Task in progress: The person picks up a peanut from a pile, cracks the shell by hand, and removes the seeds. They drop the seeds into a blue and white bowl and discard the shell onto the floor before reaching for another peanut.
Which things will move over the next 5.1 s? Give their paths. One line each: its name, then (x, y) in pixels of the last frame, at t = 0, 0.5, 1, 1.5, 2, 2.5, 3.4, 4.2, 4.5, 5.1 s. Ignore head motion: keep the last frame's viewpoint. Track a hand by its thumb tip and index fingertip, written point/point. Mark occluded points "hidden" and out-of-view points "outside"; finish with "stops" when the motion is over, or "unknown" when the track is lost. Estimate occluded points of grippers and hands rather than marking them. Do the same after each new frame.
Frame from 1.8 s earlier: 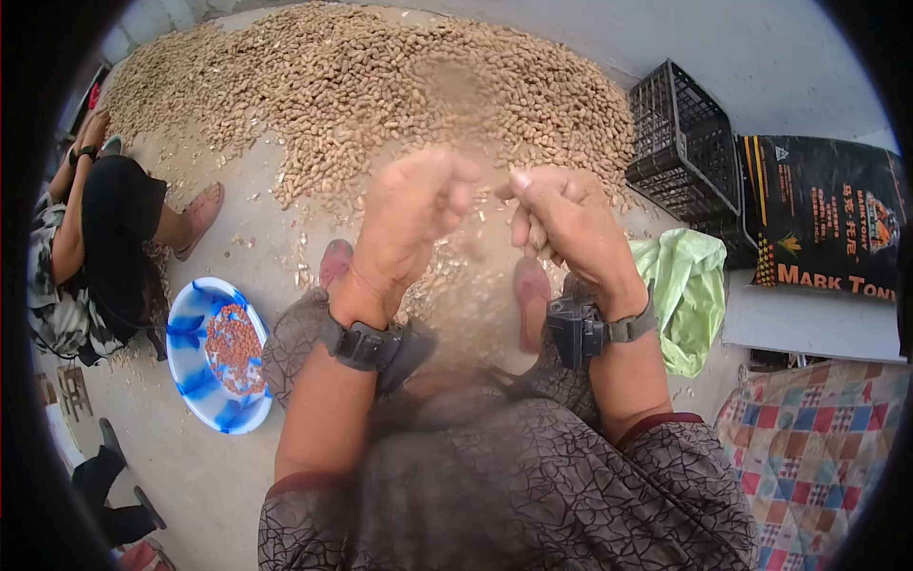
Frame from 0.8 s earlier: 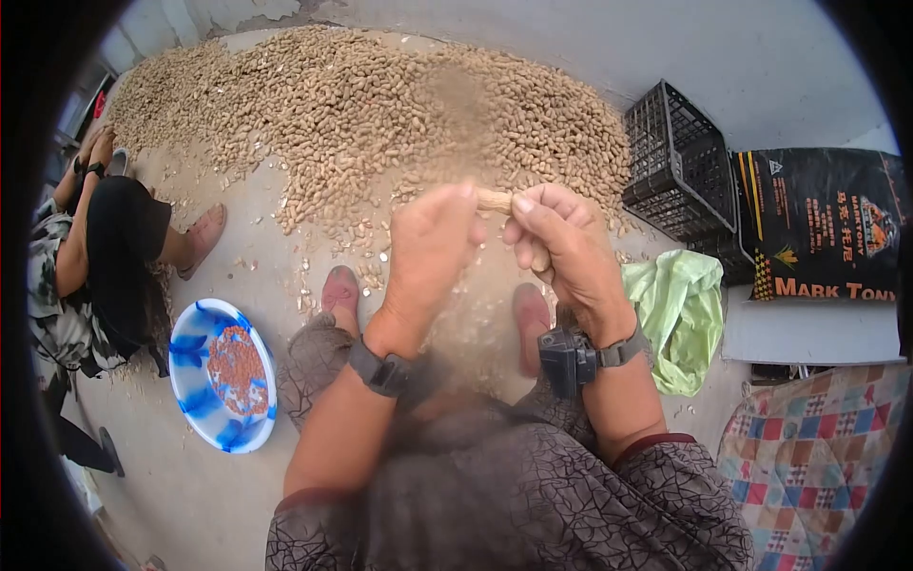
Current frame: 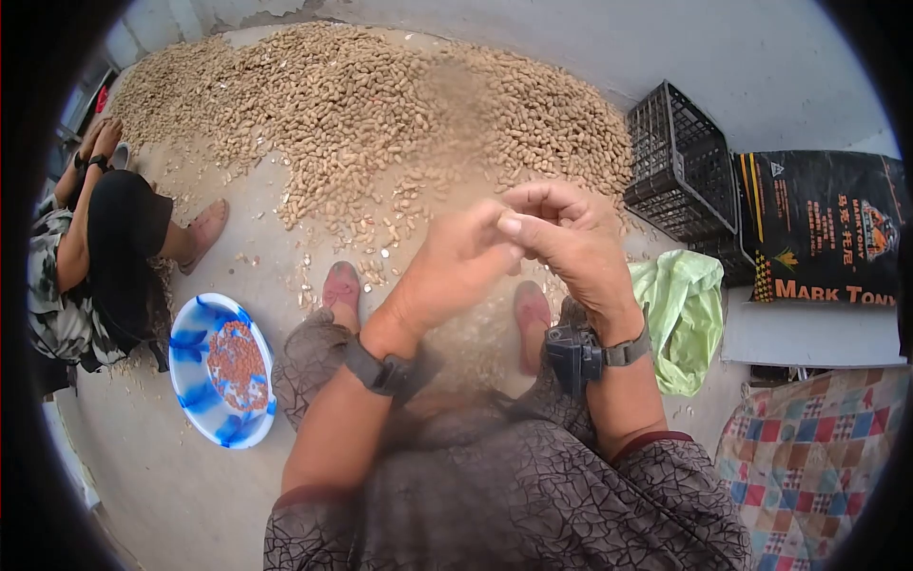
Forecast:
peanut in shell: (500, 201) (529, 219) (524, 211) (526, 203) (527, 196) (513, 174) (512, 173) (497, 183) (500, 175) (501, 185)
left hand: (521, 236)/(530, 228) (520, 223)/(541, 228) (519, 225)/(551, 218) (509, 197)/(533, 203) (517, 207)/(545, 203) (497, 177)/(527, 182) (487, 174)/(513, 173) (472, 161)/(502, 191) (470, 154)/(501, 182) (509, 194)/(516, 207)
right hand: (517, 212)/(515, 194) (522, 225)/(517, 193) (519, 216)/(490, 213) (513, 196)/(490, 205) (517, 196)/(496, 213) (516, 185)/(502, 200) (515, 178)/(502, 193) (502, 198)/(497, 195) (514, 180)/(505, 190) (519, 185)/(507, 202)

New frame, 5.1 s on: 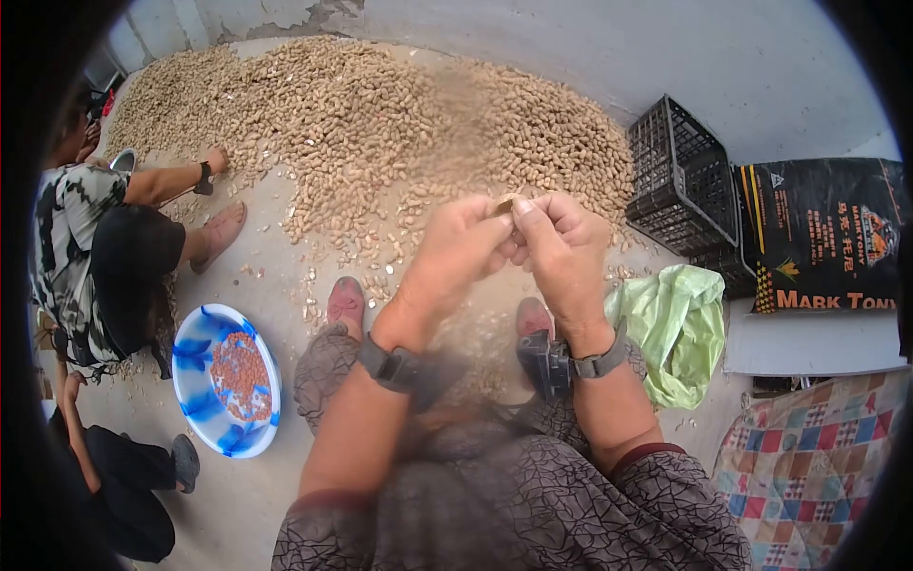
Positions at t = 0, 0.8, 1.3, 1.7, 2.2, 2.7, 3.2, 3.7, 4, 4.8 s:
peanut in shell: hidden hidden (527, 252) (530, 246) (519, 238) (470, 188) (484, 198) hidden hidden (516, 197)
left hand: (513, 215)/(519, 227) (507, 224)/(522, 226) (489, 210)/(506, 216) (535, 267)/(535, 239) (506, 208)/(524, 230) (460, 183)/(490, 212) (480, 195)/(509, 199) (508, 204)/(537, 213) (517, 200)/(544, 217) (498, 199)/(522, 214)
right hand: (522, 206)/(511, 222) (518, 213)/(510, 210) (548, 178)/(518, 217) (532, 191)/(512, 209) (537, 186)/(515, 205) (486, 198)/(486, 199) (491, 202)/(475, 201) (515, 211)/(488, 219) (518, 200)/(500, 211) (510, 203)/(501, 219)

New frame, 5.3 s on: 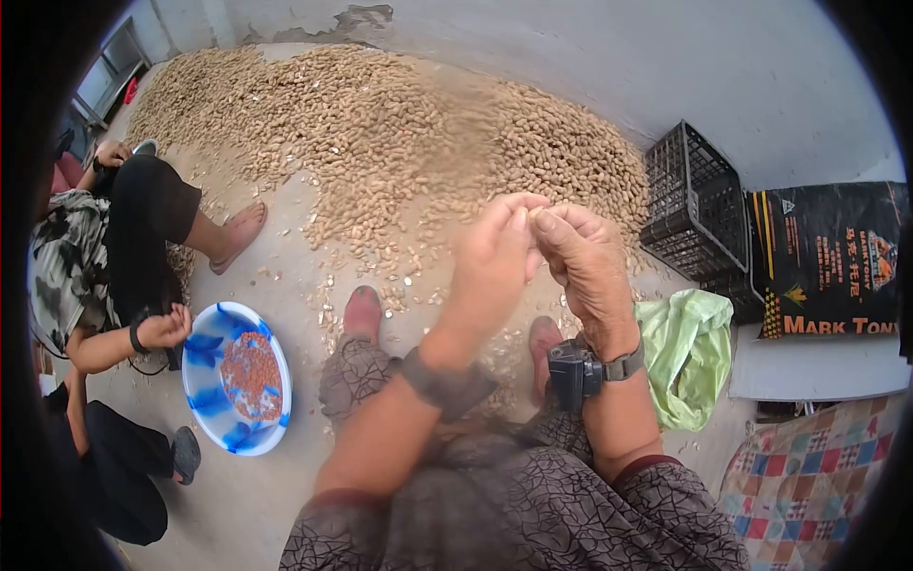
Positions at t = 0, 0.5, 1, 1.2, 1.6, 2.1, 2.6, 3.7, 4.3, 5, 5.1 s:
peanut in shell: (535, 217) (534, 219) (518, 226) (522, 224) (531, 235) (532, 230) (544, 232) (530, 240) (550, 230) hidden hidden
left hand: (524, 213)/(547, 208) (531, 224)/(548, 216) (499, 211)/(522, 204) (503, 204)/(529, 196) (499, 202)/(530, 225) (501, 198)/(530, 239) (529, 223)/(539, 242) (527, 252)/(549, 251) (515, 241)/(535, 244) (549, 262)/(564, 257) (543, 256)/(555, 261)
right hand: (544, 216)/(531, 223) (547, 215)/(536, 227) (531, 211)/(526, 220) (539, 215)/(529, 218) (536, 237)/(531, 229) (538, 240)/(539, 238) (558, 227)/(550, 226) (539, 248)/(527, 242) (565, 229)/(556, 230) (577, 198)/(533, 223) (575, 200)/(532, 221)

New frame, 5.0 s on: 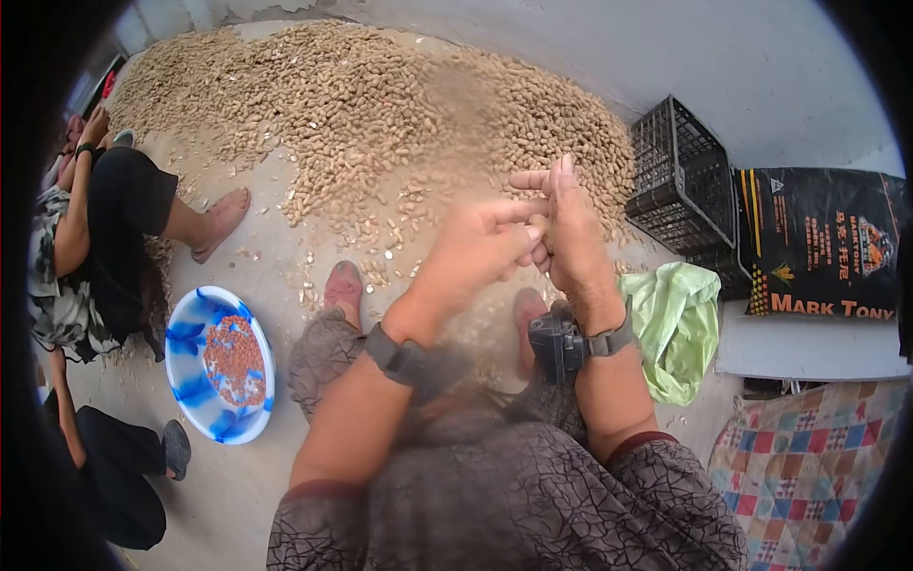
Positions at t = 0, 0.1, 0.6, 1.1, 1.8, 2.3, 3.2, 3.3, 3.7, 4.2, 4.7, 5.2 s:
peanut in shell: (544, 236) (543, 232) (507, 190) (518, 186) (522, 187) (525, 188) (515, 181) (513, 180) (502, 180) (495, 189) (488, 181) (474, 202)
left hand: (537, 226)/(553, 222) (530, 220)/(543, 226) (487, 176)/(508, 188) (504, 186)/(526, 184) (521, 191)/(551, 203) (511, 190)/(544, 188) (510, 179)/(527, 179) (509, 182)/(526, 180) (485, 183)/(506, 179) (474, 166)/(508, 164) (485, 174)/(491, 188) (459, 174)/(476, 195)
right hand: (566, 160)/(518, 187) (565, 161)/(518, 185) (526, 201)/(521, 197) (522, 194)/(517, 171) (520, 196)/(500, 193) (523, 194)/(495, 196) (525, 181)/(511, 195) (523, 181)/(511, 197) (508, 184)/(498, 192) (520, 180)/(506, 180) (499, 163)/(494, 182) (484, 176)/(485, 185)

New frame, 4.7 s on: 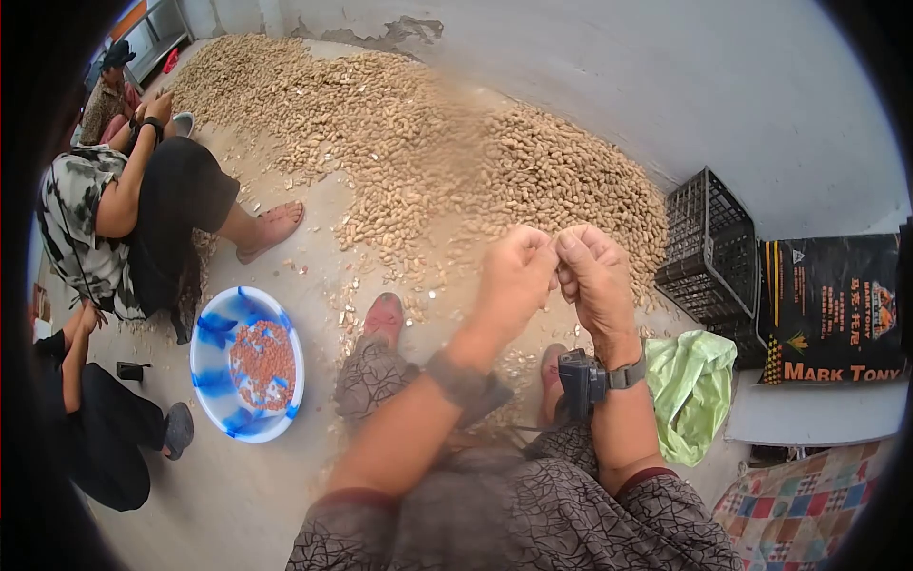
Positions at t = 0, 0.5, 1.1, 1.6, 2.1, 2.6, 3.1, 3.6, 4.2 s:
peanut in shell: (555, 246) (543, 262) (574, 256) (573, 262) (579, 252) (567, 235) (564, 242) (564, 244) (563, 261)
left hand: (553, 240)/(555, 251) (533, 237)/(544, 256) (557, 230)/(560, 254) (558, 239)/(565, 261) (559, 245)/(572, 261) (556, 241)/(559, 239) (549, 241)/(555, 244) (558, 242)/(558, 250) (562, 253)/(552, 266)
right hand: (567, 232)/(560, 248) (554, 242)/(554, 249) (582, 238)/(575, 246) (593, 235)/(584, 245) (605, 230)/(598, 235) (577, 243)/(572, 242) (569, 257)/(568, 250) (567, 256)/(569, 248) (552, 276)/(551, 271)

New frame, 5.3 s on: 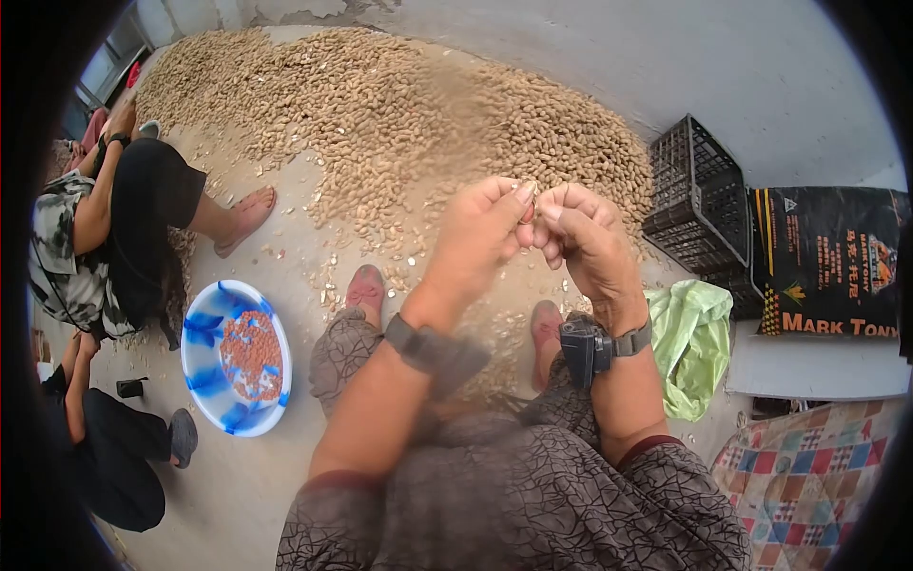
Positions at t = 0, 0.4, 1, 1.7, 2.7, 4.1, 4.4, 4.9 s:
handful of unshelled peanuts: hidden hidden hidden hidden (488, 233) (509, 241) (519, 247) (497, 234)
left hand: (530, 187)/(537, 207) (541, 196)/(532, 214) (535, 203)/(537, 212) (464, 184)/(479, 192) (318, 181)/(325, 184) (360, 140)/(386, 163) (367, 150)/(389, 170) (377, 159)/(388, 166)
right hand: (551, 208)/(540, 216) (549, 199)/(540, 212) (556, 202)/(552, 211) (555, 212)/(556, 218) (489, 226)/(492, 236) (511, 231)/(510, 236) (521, 231)/(518, 236) (499, 235)/(502, 233)

